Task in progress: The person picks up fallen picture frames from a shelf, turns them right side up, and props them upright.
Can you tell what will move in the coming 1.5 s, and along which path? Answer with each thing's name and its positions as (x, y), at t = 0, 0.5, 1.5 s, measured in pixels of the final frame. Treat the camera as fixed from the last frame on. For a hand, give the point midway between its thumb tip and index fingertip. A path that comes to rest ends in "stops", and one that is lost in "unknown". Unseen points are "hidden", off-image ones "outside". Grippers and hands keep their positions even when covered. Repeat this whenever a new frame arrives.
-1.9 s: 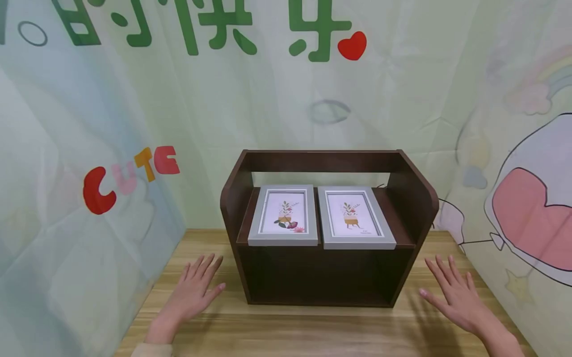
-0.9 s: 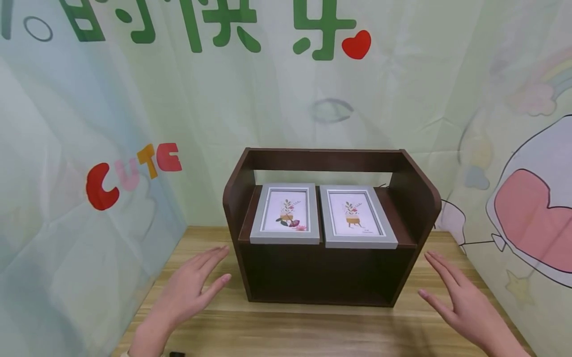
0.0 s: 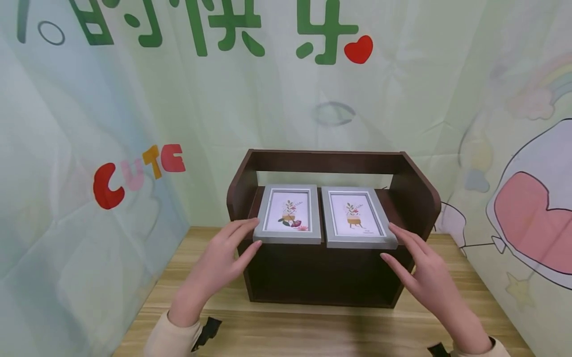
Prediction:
left hand: (251, 233) (263, 220) (265, 203)
right hand: (374, 242) (350, 222) (304, 206)

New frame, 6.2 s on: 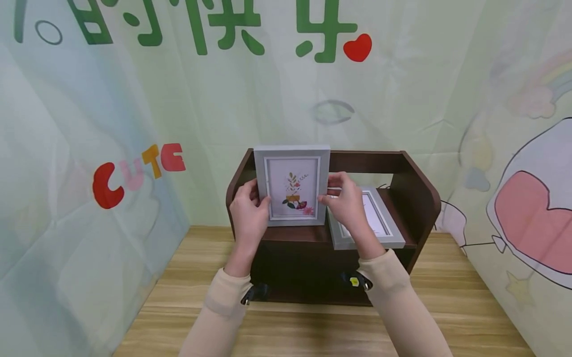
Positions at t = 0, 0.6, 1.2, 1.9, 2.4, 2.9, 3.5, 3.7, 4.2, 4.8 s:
gray picture frame with potted plant and purple leaves print: (293, 187) (293, 187) (294, 186) (297, 185) (299, 185) (300, 185) (302, 185) (302, 185) stops
left hand: (255, 187) (255, 193) (258, 201) (267, 208) (272, 211) (278, 213) (283, 215) (286, 216) (293, 218) (298, 220)
right hand: (312, 187) (311, 186) (312, 186) (317, 181) (310, 174) (302, 162) (286, 158) (285, 159) (286, 163) (290, 164)

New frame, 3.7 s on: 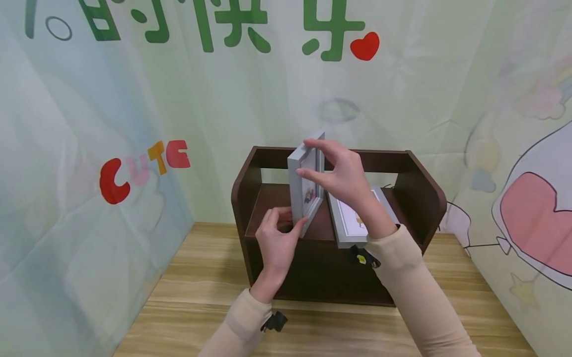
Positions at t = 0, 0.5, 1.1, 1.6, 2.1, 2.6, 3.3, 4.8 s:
left hand: (291, 214) (298, 217) (303, 218) (292, 217) (292, 217) (280, 213) (265, 209) (287, 206)
right hand: (291, 158) (292, 162) (296, 162) (297, 162) (297, 162) (290, 163) (280, 164) (297, 159)

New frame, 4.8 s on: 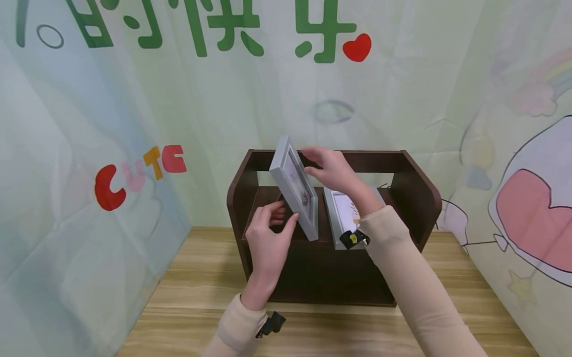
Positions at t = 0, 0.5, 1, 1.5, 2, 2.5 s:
left hand: (282, 209) (290, 212) (285, 211) (268, 206) (259, 200) (257, 194)
right hand: (292, 161) (292, 170) (292, 172) (298, 173) (305, 176) (311, 180)

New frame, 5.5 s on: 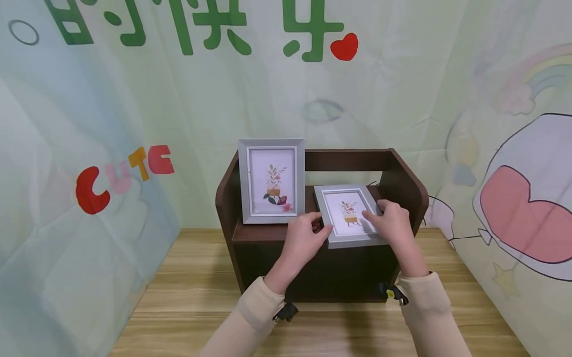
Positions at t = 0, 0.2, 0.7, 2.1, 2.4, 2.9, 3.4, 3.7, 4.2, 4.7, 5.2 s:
gray picture frame with orange planter print: (349, 214) (350, 214) (349, 210) (351, 192) (351, 190) (353, 188) (354, 185) stops
left hand: (317, 220) (316, 219) (315, 216) (309, 200) (309, 197) (310, 194) (310, 191) (311, 193) (315, 200) (321, 205) (329, 207)
right hand: (360, 206) (360, 205) (364, 202) (368, 190) (368, 189) (369, 187) (368, 186) (368, 185) (368, 185) (368, 177) (369, 164)

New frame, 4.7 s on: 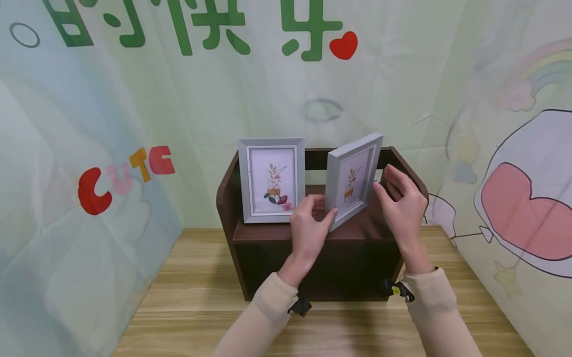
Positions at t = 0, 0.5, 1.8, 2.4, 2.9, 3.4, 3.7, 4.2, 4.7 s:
left hand: (321, 204) (329, 206) (338, 210) (342, 212) (340, 213) (334, 217) (334, 217) (330, 217) (318, 213)
right hand: (368, 175) (369, 163) (345, 161) (346, 162) (344, 161) (342, 161) (343, 161) (346, 162) (340, 162)

